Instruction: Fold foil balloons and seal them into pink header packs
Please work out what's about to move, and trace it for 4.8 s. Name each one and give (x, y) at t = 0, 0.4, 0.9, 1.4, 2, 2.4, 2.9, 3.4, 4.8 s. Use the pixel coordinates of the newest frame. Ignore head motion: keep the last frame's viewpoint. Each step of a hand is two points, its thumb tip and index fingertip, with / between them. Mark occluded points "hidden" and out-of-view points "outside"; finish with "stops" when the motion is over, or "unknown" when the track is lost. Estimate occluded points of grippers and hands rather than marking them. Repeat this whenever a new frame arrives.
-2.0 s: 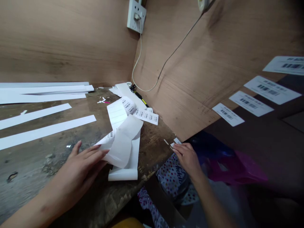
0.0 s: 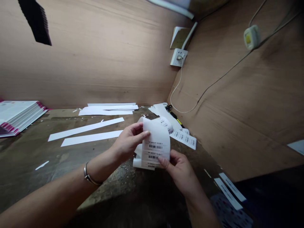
long strip of barcode labels: (156, 142) (162, 151) (166, 139) (158, 150) (158, 145) (159, 145) (155, 145) (155, 148) (158, 153)
white barcode sticker: (156, 146) (161, 150) (167, 156) (160, 166) (158, 147) (160, 151) (158, 163) (159, 164) (215, 191)
left hand: (152, 132)/(155, 126) (163, 147)/(178, 134) (162, 163)/(163, 161) (154, 167)/(150, 171) (152, 158)/(151, 162) (159, 164)/(160, 162) (157, 163)/(158, 167) (157, 165)/(157, 172) (161, 170)/(158, 176)
right hand: (160, 156)/(157, 152) (176, 149)/(168, 136) (184, 128)/(183, 123) (174, 121)/(174, 121) (184, 128)/(186, 121) (167, 158)/(172, 153) (157, 165)/(155, 158) (163, 159)/(161, 161) (218, 186)/(214, 177)

